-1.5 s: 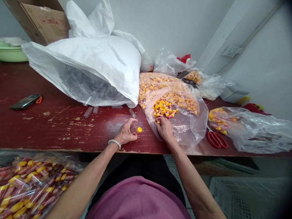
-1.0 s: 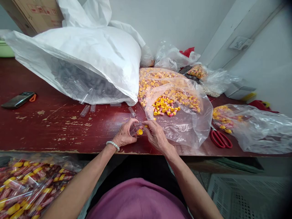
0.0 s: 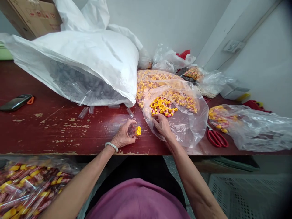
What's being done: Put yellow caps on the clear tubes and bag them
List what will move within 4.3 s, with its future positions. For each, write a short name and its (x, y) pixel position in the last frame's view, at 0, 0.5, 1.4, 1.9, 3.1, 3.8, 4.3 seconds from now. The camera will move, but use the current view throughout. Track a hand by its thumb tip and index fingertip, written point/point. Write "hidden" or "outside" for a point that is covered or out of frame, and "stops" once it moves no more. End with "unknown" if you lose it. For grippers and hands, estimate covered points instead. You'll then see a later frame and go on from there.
bunch of clear tubes with yellow caps: (135, 130) (136, 130) (136, 128) (135, 129) (135, 129) (135, 129) (130, 127)
right hand: (155, 118)/(154, 117) (159, 116)/(159, 112) (158, 118)/(153, 114) (153, 115)/(152, 112) (169, 116)/(170, 116) (139, 132)/(136, 126) (134, 143)/(139, 122)

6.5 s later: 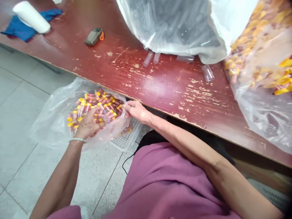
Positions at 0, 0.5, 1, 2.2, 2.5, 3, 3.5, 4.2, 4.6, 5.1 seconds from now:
bunch of clear tubes with yellow caps: hidden hidden hidden hidden hidden hidden hidden (185, 76) (189, 80) (195, 80)
clear plastic bag of capped tubes: (87, 114) (88, 114) (80, 111) (85, 113) stops
right hand: (123, 106)/(125, 112) (105, 94)/(109, 101) (99, 93)/(103, 101) (210, 74)/(207, 67) (207, 75)/(203, 73) (204, 73)/(202, 68) (185, 62)/(188, 57) (189, 79)/(185, 72) (195, 85)/(198, 72) (196, 89)/(196, 80)

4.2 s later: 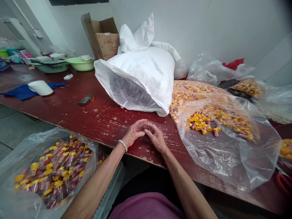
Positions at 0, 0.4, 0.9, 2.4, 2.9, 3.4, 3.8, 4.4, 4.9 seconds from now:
bunch of clear tubes with yellow caps: (143, 128) (147, 130) (149, 131) (166, 141) stops
yellow cap with pink insert: hidden hidden hidden (181, 140) (173, 139) (172, 139) (172, 138) hidden hidden
yellow cap with pink insert: hidden hidden hidden hidden hidden hidden (203, 129) (171, 140) (169, 140)
left hand: (146, 133)/(147, 121) (149, 133)/(149, 125) (151, 131)/(151, 124) (171, 148)/(172, 140) (169, 147)/(172, 140) (169, 147)/(171, 140) (170, 148)/(171, 140) (171, 147)/(170, 140) (168, 148)/(170, 139)
right hand: (146, 130)/(144, 125) (151, 133)/(152, 125) (151, 136)/(150, 130) (183, 142)/(178, 136) (181, 146)/(173, 140) (218, 131)/(215, 125) (200, 132)/(202, 127) (170, 147)/(170, 142) (196, 125)/(194, 123)

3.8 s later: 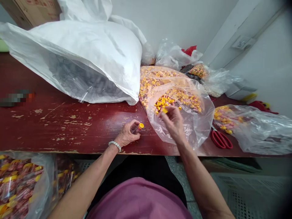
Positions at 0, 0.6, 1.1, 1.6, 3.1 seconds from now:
yellow cap with pink insert: (165, 111) (138, 127) (139, 127) hidden hidden
right hand: (163, 114)/(165, 109) (138, 135)/(138, 129) (163, 108)/(161, 107) (139, 124)/(137, 121) (137, 134)/(127, 126)

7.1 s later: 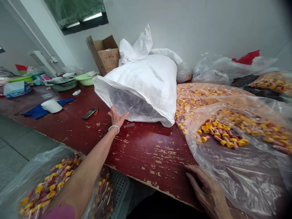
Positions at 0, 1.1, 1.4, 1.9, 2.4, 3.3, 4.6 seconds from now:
bunch of clear tubes: hidden hidden hidden hidden hidden (148, 148) (157, 149)
left hand: (127, 114)/(114, 106) (120, 124)/(114, 117) (124, 128)/(117, 118) (120, 133)/(115, 124) (118, 134)/(118, 127) (141, 150)/(153, 150) (154, 155)/(156, 148)
right hand: (190, 174)/(186, 168) (135, 138)/(133, 133) (139, 142)/(134, 133) (189, 155)/(187, 147) (187, 157)/(183, 148) (173, 156)/(164, 152) (161, 155)/(160, 145)

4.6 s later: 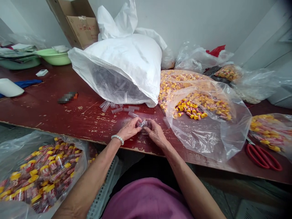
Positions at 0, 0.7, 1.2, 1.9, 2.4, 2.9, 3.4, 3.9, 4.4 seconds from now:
bunch of clear tubes: (143, 123) (143, 127) (144, 129) (147, 132) (144, 125) (146, 129) (151, 133) stops
left hand: (140, 128)/(142, 123) (147, 136)/(145, 121) (149, 134)/(149, 124) (151, 137)/(152, 120) (151, 131)/(147, 120) (154, 134)/(150, 124) (155, 138)/(155, 130) stops
right hand: (146, 127)/(145, 120) (143, 129)/(146, 117) (163, 122)/(163, 116) (152, 138)/(150, 121) (151, 141)/(152, 119) (196, 118)/(191, 112) (195, 117)/(195, 114) (160, 134)/(160, 131) (162, 135)/(159, 133)

